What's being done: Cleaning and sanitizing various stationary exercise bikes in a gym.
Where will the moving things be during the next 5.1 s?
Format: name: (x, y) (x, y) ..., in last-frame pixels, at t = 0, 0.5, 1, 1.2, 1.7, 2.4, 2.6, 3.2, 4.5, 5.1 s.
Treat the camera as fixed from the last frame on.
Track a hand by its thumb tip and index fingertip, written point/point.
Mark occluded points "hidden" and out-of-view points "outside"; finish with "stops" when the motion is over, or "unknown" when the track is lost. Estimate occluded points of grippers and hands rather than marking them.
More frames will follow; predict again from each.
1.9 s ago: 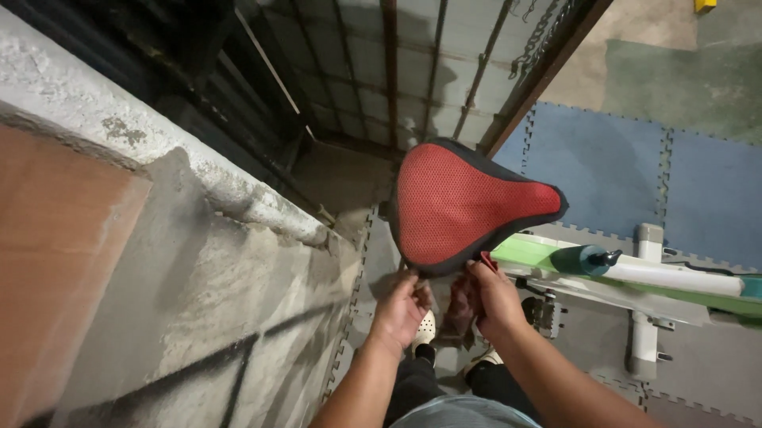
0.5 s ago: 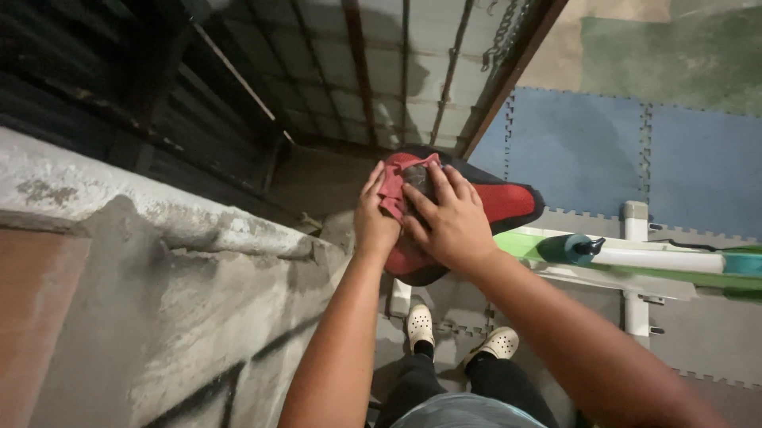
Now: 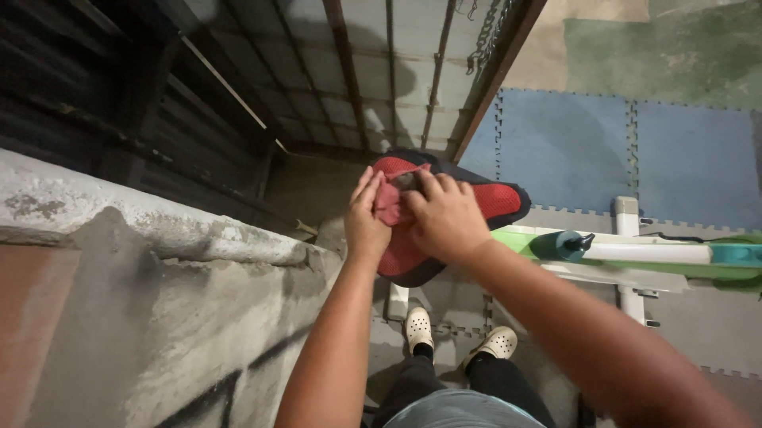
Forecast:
pink and gray cleaning rag: (405, 194) (407, 171) (469, 163) (405, 205) (511, 186) (564, 264) (552, 302) (615, 341) (614, 309) outside
teal spray bottle: (560, 245) (560, 245) (560, 245) (560, 245) (560, 245) (560, 245) (560, 245) (560, 245) (577, 270) outside
left hand: (396, 207)/(382, 174) (396, 203)/(397, 191) (384, 200)/(392, 181) (381, 201)/(387, 182) (389, 194)/(396, 182) (434, 213)/(433, 197) (494, 234)/(503, 219) (577, 299)/(558, 247) (575, 292)/(583, 254) outside
right hand: (418, 228)/(410, 194) (412, 208)/(414, 170) (481, 172)/(477, 156) (420, 226)/(402, 201) (521, 209)/(512, 184) (559, 285)/(563, 259) (549, 320)/(555, 297) (610, 344)/(615, 335) (613, 310)/(618, 306) outside

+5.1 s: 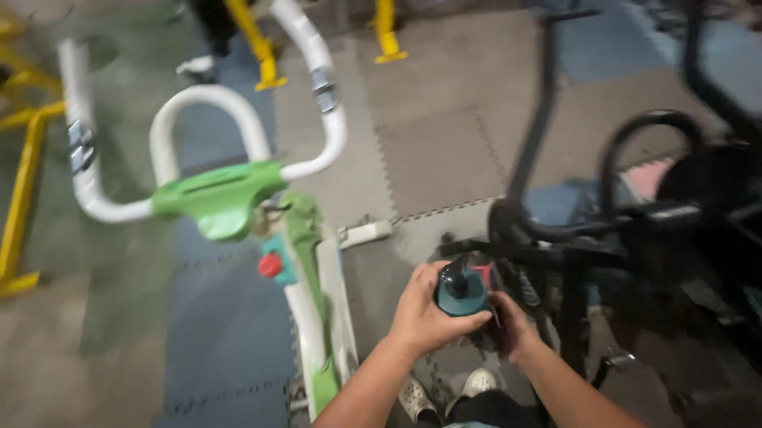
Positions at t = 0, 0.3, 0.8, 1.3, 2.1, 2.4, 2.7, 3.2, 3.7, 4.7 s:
pink and gray cleaning rag: (491, 303) (569, 376) (652, 426) (605, 412) (585, 389) (641, 367) (717, 353) (752, 304) (705, 283) (723, 280)
teal spray bottle: (461, 289) (654, 336) outside (720, 352) (655, 334) (640, 327) (665, 337) (667, 352) (698, 330) (691, 313)
left hand: (481, 316)/(458, 270) (653, 378)/(639, 281) outside (720, 364)/(731, 324) (679, 332)/(709, 305) (667, 314)/(684, 280) (691, 325)/(705, 277) (697, 333)/(671, 270) (710, 316)/(698, 256) (712, 291)/(715, 244)
right hand: (496, 296)/(481, 302) (586, 330)/(559, 330) (673, 366)/(634, 356) (663, 367)/(626, 363) (627, 360)/(599, 344) (659, 366)/(626, 357) (720, 331)/(703, 337) (724, 312)/(755, 299) (674, 323)/(677, 283) (678, 309)/(680, 271)

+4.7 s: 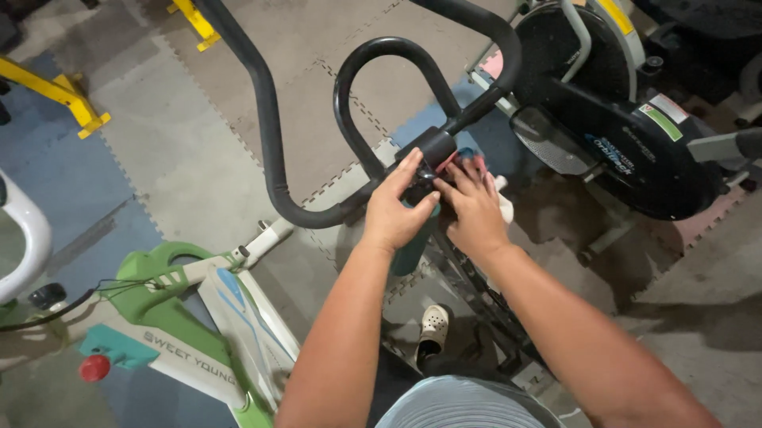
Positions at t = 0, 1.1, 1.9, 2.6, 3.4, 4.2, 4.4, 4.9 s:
pink and gray cleaning rag: (472, 174) (467, 174) (449, 144) (448, 119) (424, 141) (386, 156) (391, 152) (417, 151)
teal spray bottle: (412, 235) (411, 235) (396, 251) (392, 242) (404, 241) (400, 239) (403, 235) (404, 231)
left hand: (438, 200)/(422, 155) (436, 202)/(420, 160) (419, 215)/(390, 167) (414, 217)/(393, 174) (421, 192)/(392, 155) (419, 198)/(391, 166) (419, 196)/(393, 174) (417, 191)/(398, 178)
right hand: (451, 215)/(437, 181) (451, 224)/(431, 185) (449, 186)/(440, 138) (391, 152)/(410, 156) (434, 184)/(418, 159) (376, 162)/(403, 161) (388, 144)/(408, 152) (436, 183)/(401, 145)

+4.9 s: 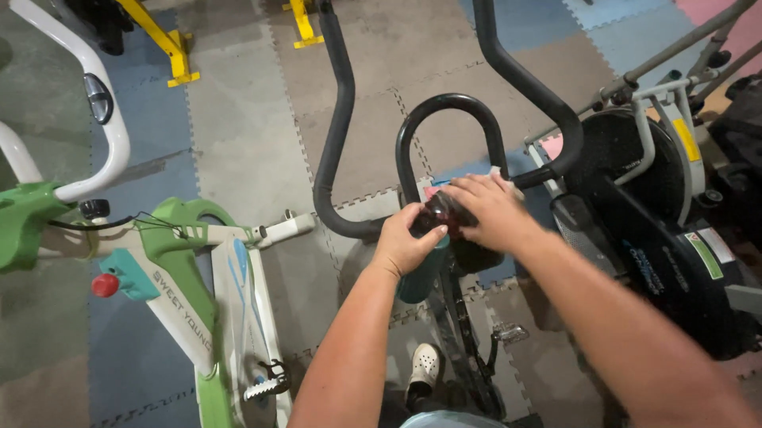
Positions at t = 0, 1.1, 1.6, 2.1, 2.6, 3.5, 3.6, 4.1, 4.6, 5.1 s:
pink and gray cleaning rag: (458, 199) (457, 189) (481, 245) (482, 244) (490, 250) (503, 192) (496, 197) (492, 199) (515, 194) (498, 181)
teal spray bottle: (421, 264) (419, 266) (421, 266) (421, 268) (425, 265) (443, 279) (451, 279) (449, 281) (456, 281) (456, 282)
left hand: (446, 233)/(433, 215) (449, 233)/(435, 218) (450, 233)/(437, 216) (450, 230)/(437, 214) (450, 229)/(439, 212) (477, 235)/(471, 210) (485, 237)/(477, 207) stops
right hand: (465, 232)/(447, 188) (451, 207)/(448, 175) (477, 287)/(465, 240) (467, 274)/(464, 241) (475, 286)/(473, 249) (497, 215)/(493, 203) (497, 216)/(496, 189) (503, 223)/(500, 195) (507, 185)/(508, 188) (494, 183)/(492, 185)

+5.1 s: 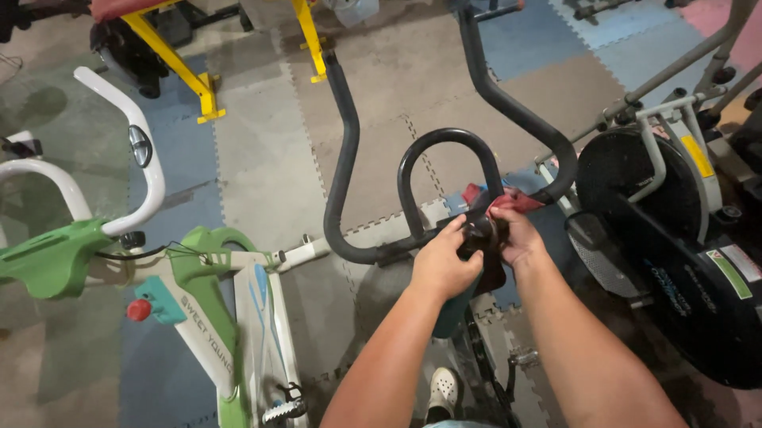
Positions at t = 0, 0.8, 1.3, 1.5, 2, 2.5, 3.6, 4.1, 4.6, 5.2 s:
pink and gray cleaning rag: (498, 204) (452, 211) (419, 237) (424, 237) (432, 249) (447, 260) (403, 247) (388, 255) (411, 264) (401, 219)
teal spray bottle: (454, 307) (401, 341) (391, 341) (393, 337) (386, 323) (374, 328) (360, 329) (355, 328) (355, 331) (393, 304)
left hand: (480, 257)/(471, 230) (419, 295)/(396, 269) (415, 295)/(397, 271) (413, 289)/(394, 266) (404, 279)/(387, 259) (398, 287)/(378, 242) (378, 290)/(356, 247) (378, 288)/(359, 247) (380, 291)/(365, 247) (403, 257)/(386, 224)
right hand: (494, 207)/(493, 208) (439, 242)/(436, 227) (429, 267)/(439, 253) (432, 260)/(437, 234) (436, 280)/(427, 253) (434, 245)/(428, 248) (398, 287)/(408, 232) (403, 264)/(405, 258) (422, 300)/(404, 256) (414, 209)/(417, 207)

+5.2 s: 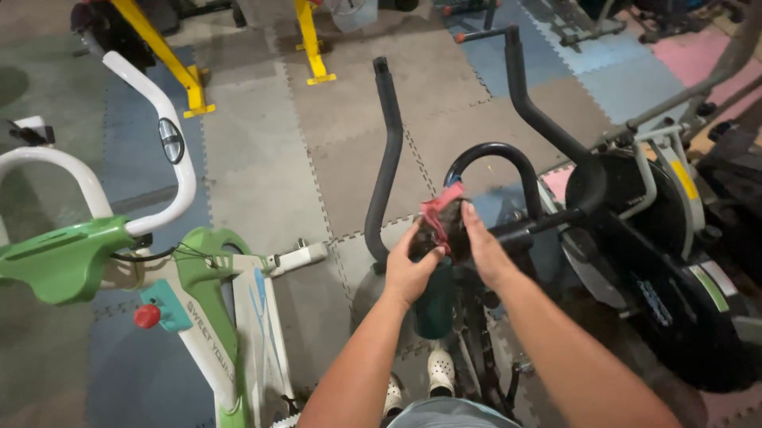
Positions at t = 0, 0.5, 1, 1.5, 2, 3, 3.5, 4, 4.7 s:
pink and gray cleaning rag: (445, 214) (454, 203) (452, 197) (448, 192) (452, 197) (445, 182) (453, 215) (446, 183) (458, 219)
teal spray bottle: (433, 297) (449, 288) (447, 285) (439, 277) (443, 280) (439, 276) stops
left hand: (446, 252)/(425, 219) (460, 245)/(439, 214) (455, 243)/(433, 214) (446, 238)/(428, 212) (445, 237)/(426, 211) (442, 234)/(425, 208) stops
right hand: (465, 204)/(457, 203) (438, 209)/(445, 203) (439, 185)/(447, 187) (435, 199)/(441, 192) (440, 209)/(452, 194) (438, 186)/(447, 181) (465, 241)/(471, 213) (435, 178)/(443, 180) (464, 241)/(473, 218)

